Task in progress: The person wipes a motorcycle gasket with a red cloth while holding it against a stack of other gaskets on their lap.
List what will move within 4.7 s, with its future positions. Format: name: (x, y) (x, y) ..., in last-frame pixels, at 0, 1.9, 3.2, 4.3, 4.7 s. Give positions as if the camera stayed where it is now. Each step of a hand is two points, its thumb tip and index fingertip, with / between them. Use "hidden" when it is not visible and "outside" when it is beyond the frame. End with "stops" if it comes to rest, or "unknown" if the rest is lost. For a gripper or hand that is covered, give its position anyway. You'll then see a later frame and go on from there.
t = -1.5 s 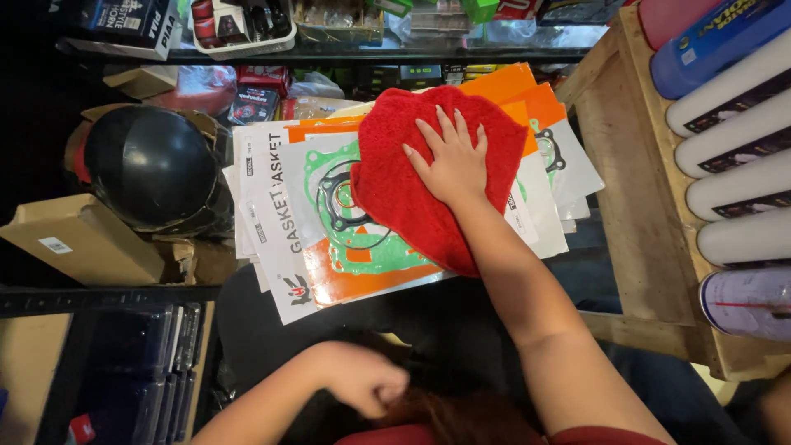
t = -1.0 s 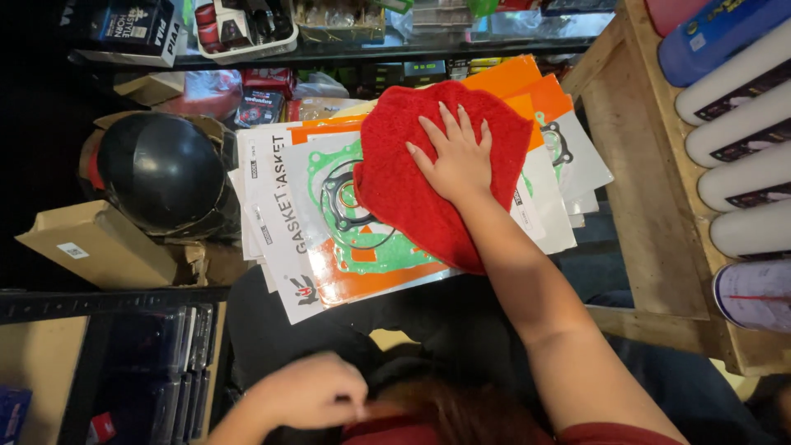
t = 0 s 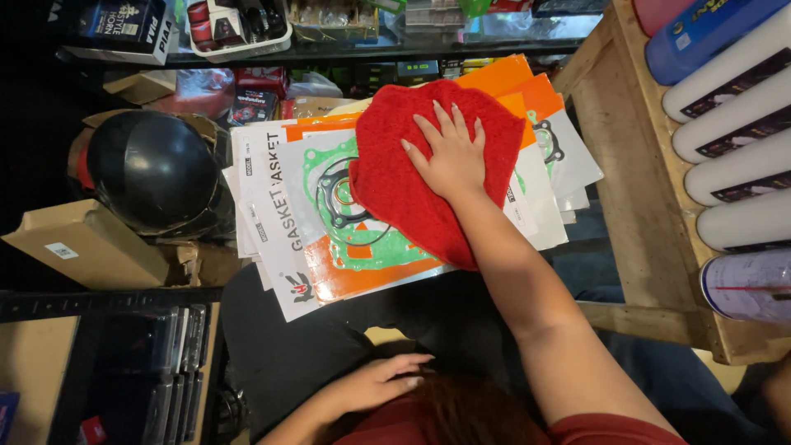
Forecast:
red cloth: (434, 168) (430, 177) (392, 199) (398, 215) (401, 217)
right hand: (405, 146)/(420, 116) (400, 150)/(411, 126) (377, 214)/(365, 193) (357, 235)/(360, 197) (369, 246)/(366, 210)

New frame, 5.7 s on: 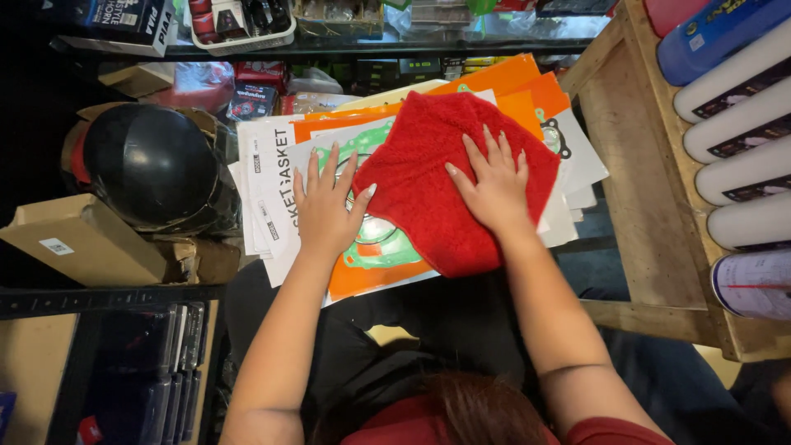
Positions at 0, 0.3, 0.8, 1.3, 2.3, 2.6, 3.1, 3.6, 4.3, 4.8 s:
red cloth: (455, 180) (458, 183) (469, 182) (468, 176) (470, 183) (468, 184) (471, 181) (469, 178) (464, 186) (466, 190)
packaged green motorcycle gasket set: (408, 198) (409, 199) (414, 201) (417, 198) (416, 204) (414, 202) (415, 202) (418, 206) (413, 209) (415, 212)
left hand: (374, 188)/(355, 153) (374, 192)/(357, 157) (386, 185)/(391, 149) (402, 201)/(382, 162) (396, 190)/(376, 148) (393, 195)/(375, 157) (392, 196)/(376, 159) (389, 172)/(364, 127) (380, 195)/(355, 154) (385, 198)/(361, 161)
right hand: (451, 167)/(466, 135) (453, 161)/(481, 122) (431, 175)/(448, 141) (433, 173)/(450, 138) (440, 171)/(454, 139) (441, 169)/(453, 137) (452, 143)/(460, 114) (443, 155)/(455, 124) (449, 165)/(465, 131) (441, 164)/(459, 131)

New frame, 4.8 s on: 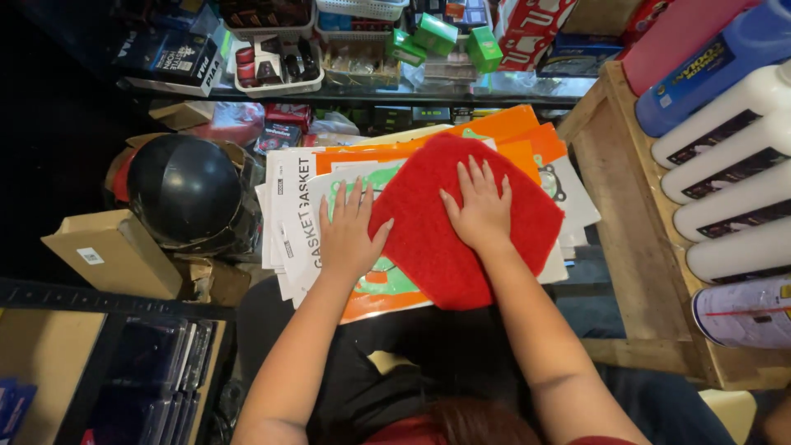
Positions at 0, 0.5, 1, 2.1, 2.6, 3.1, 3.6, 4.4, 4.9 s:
red cloth: (465, 219) (465, 219) (463, 214) (461, 217) (464, 220) (460, 221) (458, 220) (436, 226) (505, 197)
right hand: (442, 195)/(459, 167) (444, 192)/(459, 164) (446, 180)/(452, 154) (431, 213)/(440, 176) (442, 208)/(464, 169) (427, 212)/(446, 177) (424, 202)/(449, 163) (387, 231)/(376, 190) (480, 158)/(495, 140)

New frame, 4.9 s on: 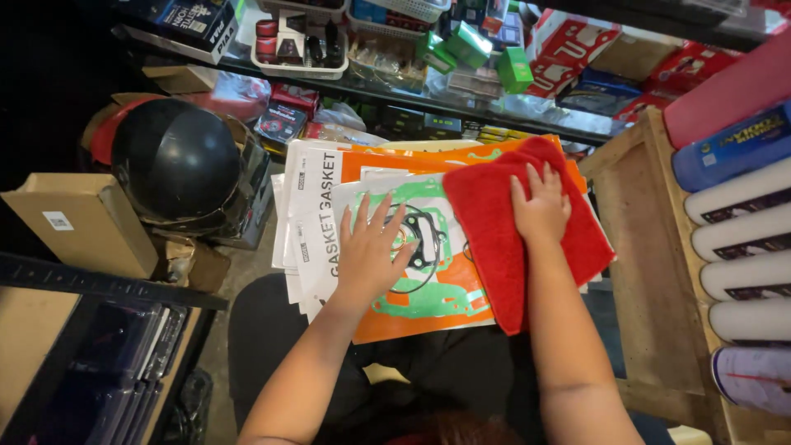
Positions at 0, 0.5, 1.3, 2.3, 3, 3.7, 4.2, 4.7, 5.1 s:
red cloth: (526, 225) (416, 240) (490, 216) (521, 209) (443, 258) (473, 231) (495, 220) (518, 217) (516, 216)
packaged green motorcycle gasket set: (439, 256) (431, 255) (450, 253) (445, 257) (443, 255) (447, 241) (449, 244) (468, 236) (437, 248)
left hand: (417, 244)/(403, 205) (403, 246)/(350, 192) (403, 237)/(379, 200) (437, 256)/(417, 206) (364, 213)/(370, 183) (437, 253)/(419, 201) (433, 253)/(422, 211) (474, 306)/(416, 207) (426, 243)/(416, 204)
right hand: (509, 181)/(525, 165) (357, 247)/(350, 204) (469, 187)/(482, 161) (509, 176)/(520, 161) (375, 273)/(382, 227) (426, 212)/(430, 181) (473, 186)/(483, 163) (499, 185)/(513, 164) (496, 184)/(506, 166)

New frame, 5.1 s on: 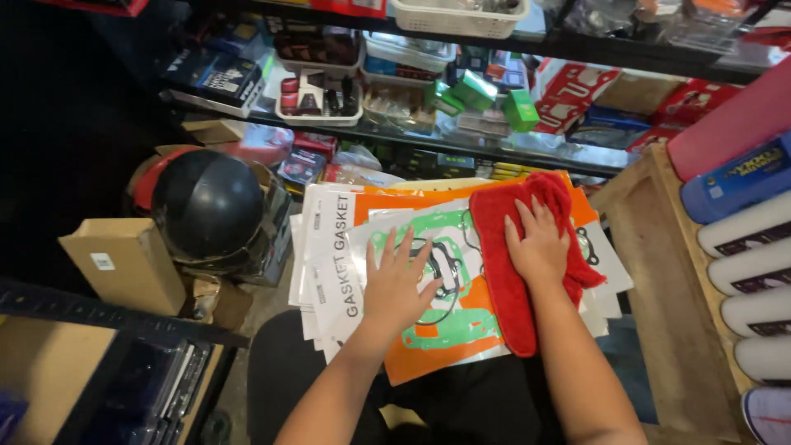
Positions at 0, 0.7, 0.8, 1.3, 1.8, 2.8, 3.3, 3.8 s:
red cloth: (531, 253) (483, 289) (471, 290) (467, 284) (496, 269) (493, 274) (492, 286) (491, 281)
packaged green motorcycle gasket set: (452, 288) (451, 287) (453, 285) (461, 279) (458, 286) (451, 299) (446, 298) (430, 283)
left hand: (441, 283)/(430, 245) (425, 254)/(409, 224) (404, 240)/(393, 217) (388, 241)/(371, 211) (424, 266)/(404, 224) (422, 282)/(414, 244) (415, 280)/(395, 231) (416, 286)/(395, 245)
right hand: (510, 223)/(518, 205) (431, 273)/(436, 240) (417, 286)/(415, 250) (416, 277)/(418, 242) (456, 249)/(460, 223) (453, 257)/(469, 225) (458, 268)/(472, 236) (459, 258)/(471, 228)

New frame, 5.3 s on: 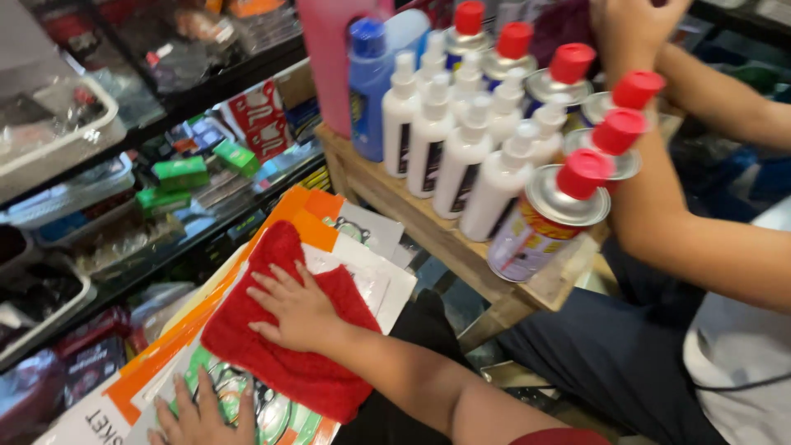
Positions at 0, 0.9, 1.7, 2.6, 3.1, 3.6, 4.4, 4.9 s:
red cloth: (293, 321) (297, 325) (366, 298) (315, 297) (317, 295) (276, 399) (290, 332) (298, 313)
packaged green motorcycle gasket set: (262, 365) (275, 383) (284, 366) (276, 382) (276, 384) (277, 371) (284, 363) (280, 371)
left hand: (250, 393)/(201, 373) (248, 384)/(201, 369) (250, 386)/(214, 365) (241, 389)/(198, 365) (245, 380)/(196, 362) outside/(107, 416) (244, 379)/(195, 367) (233, 378)/(198, 368)
right hand: (255, 327)/(253, 288) (255, 326)/(251, 294) (328, 284)/(334, 250) (248, 294)/(246, 267) (249, 304)/(252, 270) outside/(192, 429) (232, 333)/(225, 306) (251, 317)/(247, 290)

